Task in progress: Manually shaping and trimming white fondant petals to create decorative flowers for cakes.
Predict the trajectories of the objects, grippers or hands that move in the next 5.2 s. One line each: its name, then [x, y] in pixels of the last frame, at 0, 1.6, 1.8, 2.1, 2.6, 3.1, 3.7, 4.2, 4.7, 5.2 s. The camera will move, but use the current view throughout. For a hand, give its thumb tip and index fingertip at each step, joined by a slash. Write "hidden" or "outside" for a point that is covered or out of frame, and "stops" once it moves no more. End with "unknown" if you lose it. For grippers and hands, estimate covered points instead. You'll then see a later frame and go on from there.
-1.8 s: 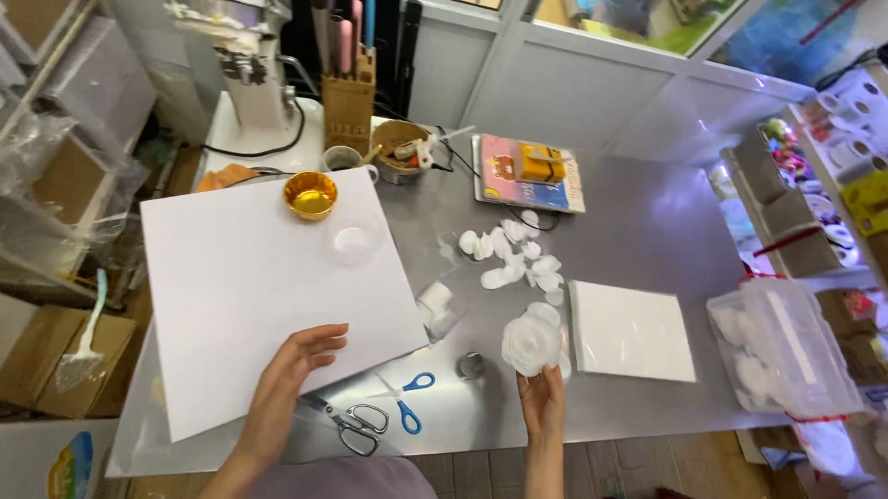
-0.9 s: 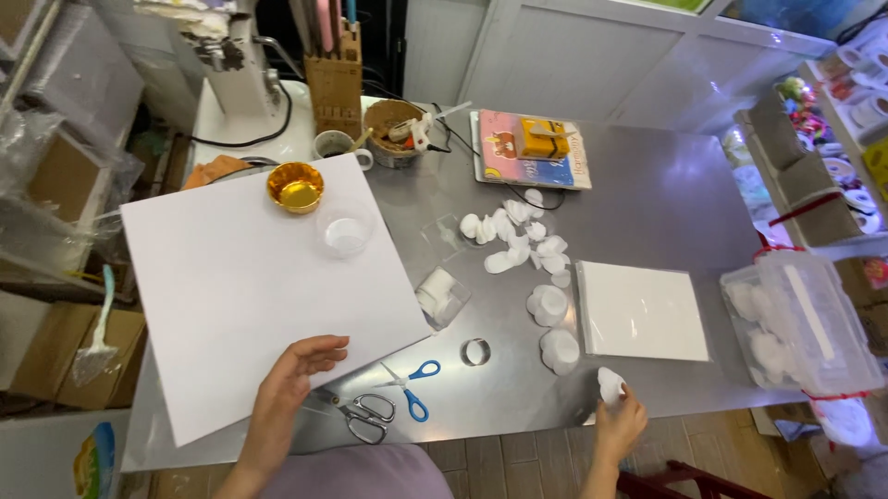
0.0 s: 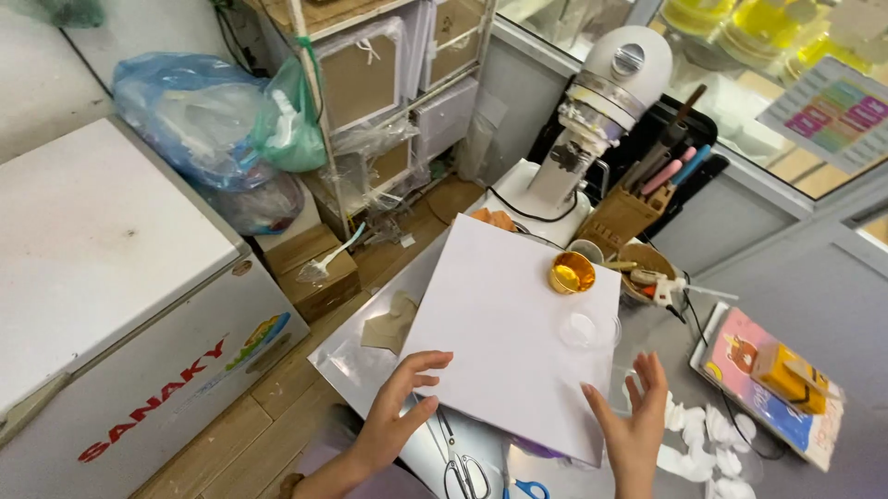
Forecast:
clear plastic cup: [584, 328] [674, 404] [662, 364] [662, 373] stops
stack of flat white discs: hidden hidden hidden hidden hidden outside [624, 463] [531, 372] [540, 369] [503, 323]
right hand: [599, 386]/[654, 362] [660, 403]/[704, 390] [646, 370]/[682, 351] [659, 395]/[695, 374] outside outside [633, 443]/[617, 407] [537, 397]/[550, 354] [543, 396]/[559, 354] [502, 368]/[536, 340]

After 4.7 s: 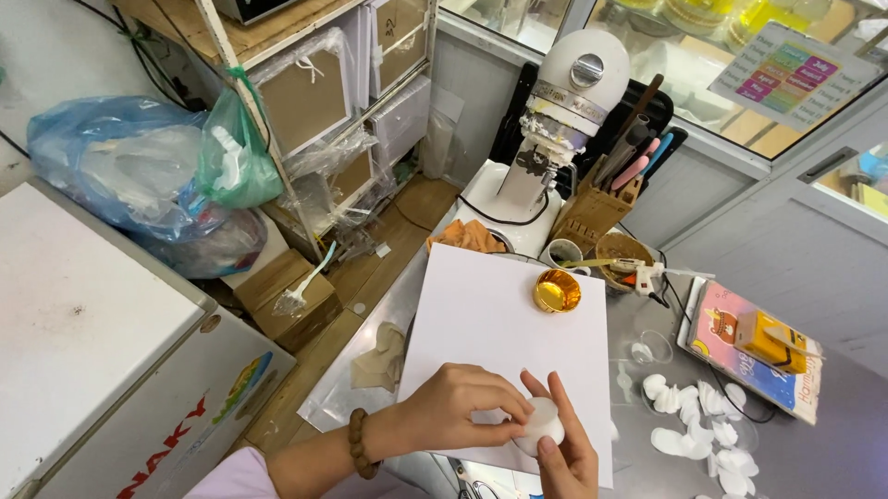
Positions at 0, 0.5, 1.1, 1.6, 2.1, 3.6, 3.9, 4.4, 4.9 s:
stack of flat white discs: [538, 424] [494, 367] [532, 413] [527, 434] [525, 429] hidden [514, 388] stops
curled white petal: hidden hidden hidden hidden hidden [516, 423] [507, 428] [491, 436] [495, 405]
left hand: [519, 435]/[517, 422] [471, 357]/[471, 357] [509, 391]/[505, 388] [517, 471]/[500, 432] [513, 459]/[503, 432] [510, 415]/[520, 401] [519, 416]/[498, 407] [488, 425]/[478, 422] [479, 388]/[480, 388]
right hand: [543, 433]/[552, 378] [495, 400]/[525, 361] [558, 423]/[526, 410] [554, 444]/[523, 419] [542, 448]/[534, 425] [518, 431]/[516, 435] [513, 429]/[515, 421] [506, 435]/[504, 441] [510, 410]/[504, 413]

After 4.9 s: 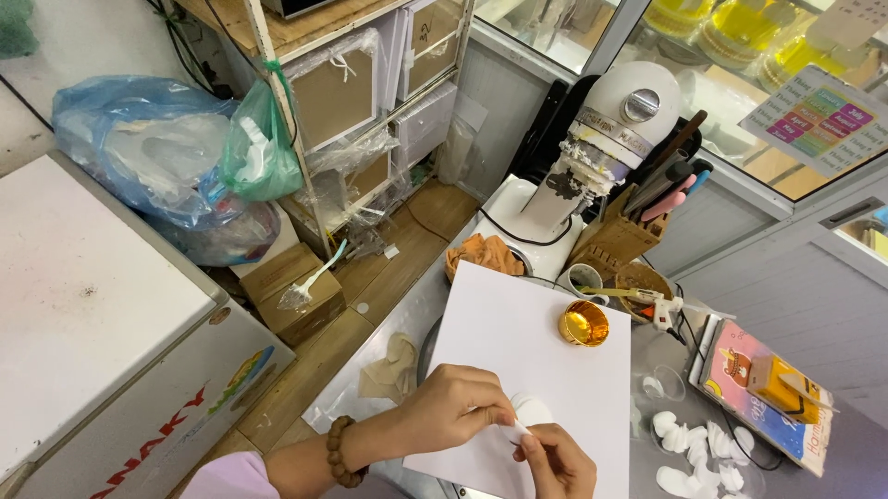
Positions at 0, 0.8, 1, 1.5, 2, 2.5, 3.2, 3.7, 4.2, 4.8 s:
gold foil cup: [583, 324] [583, 324] [588, 315] [710, 410] outside stops
curled white petal: [516, 432] [505, 371] [486, 333] [488, 327] [529, 333] stops
left hand: [509, 420]/[508, 419] [495, 358]/[495, 358] [486, 329]/[482, 319] [482, 319]/[485, 310] [680, 461]/[692, 447] [660, 421]/[654, 408] [654, 415]/[658, 404] [660, 424]/[658, 406] [669, 424]/[664, 414] [649, 419]/[650, 406]
right hand: [529, 437]/[522, 439] [542, 371]/[533, 377] [568, 334]/[605, 311] [663, 417]/[731, 389] outside [679, 458]/[691, 436] [674, 442]/[690, 431] [678, 442]/[687, 436] stops

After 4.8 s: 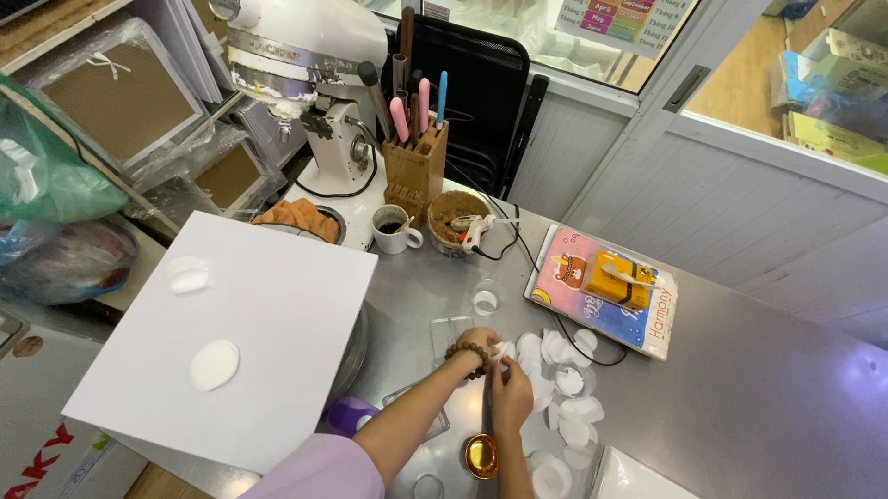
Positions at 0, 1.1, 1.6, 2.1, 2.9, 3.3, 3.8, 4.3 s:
large bunch of white petals: [502, 352] [479, 307] [321, 297] [318, 329] [308, 318] [302, 326] [299, 300] [299, 300]
small bunch of white petals: [527, 400] [527, 400] [527, 400] [527, 400] [531, 401] [524, 403] [299, 445] [305, 357]
left hand: [492, 351]/[495, 339] [476, 310]/[483, 288] [310, 296]/[321, 277] [292, 331]/[325, 299] [289, 317]/[287, 312] [283, 351]/[275, 335] [247, 434]/[278, 421] [270, 344]/[272, 323]

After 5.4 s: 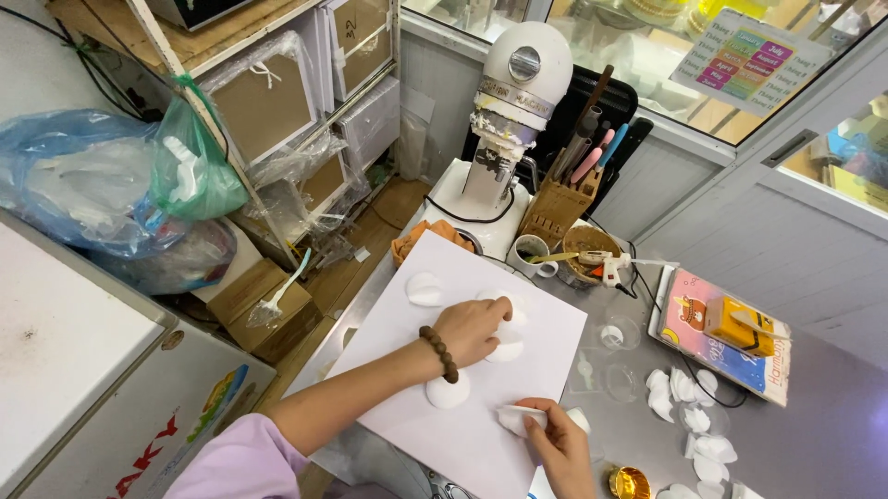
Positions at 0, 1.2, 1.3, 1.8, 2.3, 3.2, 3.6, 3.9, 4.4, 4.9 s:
small bunch of white petals: [520, 419] [496, 352] [492, 354] [488, 367] stops
small bunch of white petals: [659, 395] [659, 395] [659, 395] [659, 395] [659, 395] [690, 407] [706, 413] [740, 444] [580, 461] hidden
left hand: [491, 335]/[500, 317] [484, 343]/[474, 325] [486, 348]/[475, 327] [459, 405]/[445, 398] [522, 483]/[518, 469] [635, 402]/[648, 375] [698, 407]/[717, 396] [763, 457]/[769, 419] [565, 436]/[602, 400] [474, 380]/[497, 370]
right hand: [528, 420]/[520, 410] [507, 354]/[522, 342] [504, 356]/[519, 346] [697, 439]/[699, 437] [655, 388]/[658, 388] [646, 394]/[649, 388] [747, 436]/[717, 407] [754, 439]/[734, 411] [601, 431]/[631, 423] outside

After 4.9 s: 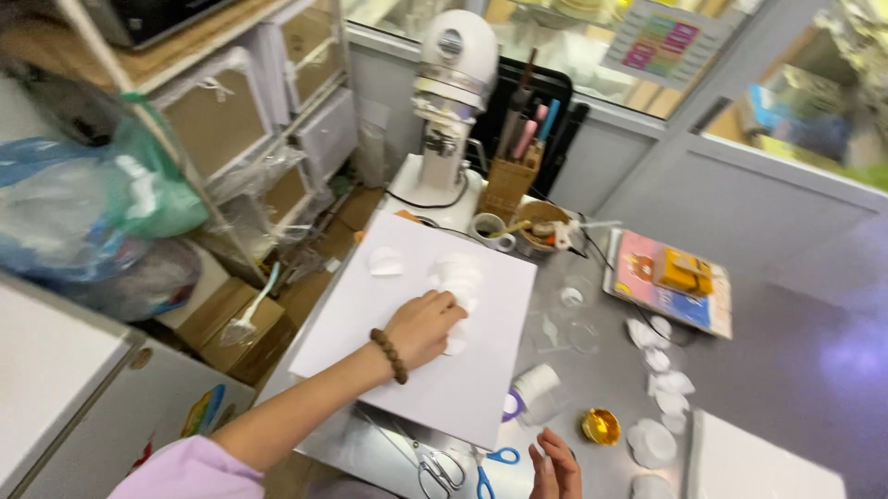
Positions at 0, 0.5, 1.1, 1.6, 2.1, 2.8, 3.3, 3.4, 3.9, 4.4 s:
small bunch of white petals: [672, 383] [672, 383] [653, 401] [666, 399] [597, 421] [490, 404] [473, 392] [473, 395] [468, 335] [478, 332]
left hand: [441, 330]/[460, 319] [461, 354]/[476, 337] [489, 393]/[507, 373] [514, 389]/[533, 368] [601, 401]/[610, 364] [465, 402]/[475, 378] [442, 395]/[467, 358] [441, 393]/[461, 358] [445, 298]/[449, 252] [462, 274]/[454, 243]
right hand: [547, 460]/[547, 449] [704, 424]/[703, 419] [664, 389]/[671, 398] [671, 388]/[692, 391] [591, 424]/[604, 374] [530, 416]/[512, 386] [474, 408]/[483, 392] [476, 408]/[485, 396] [468, 345]/[481, 338] [471, 336]/[498, 317]

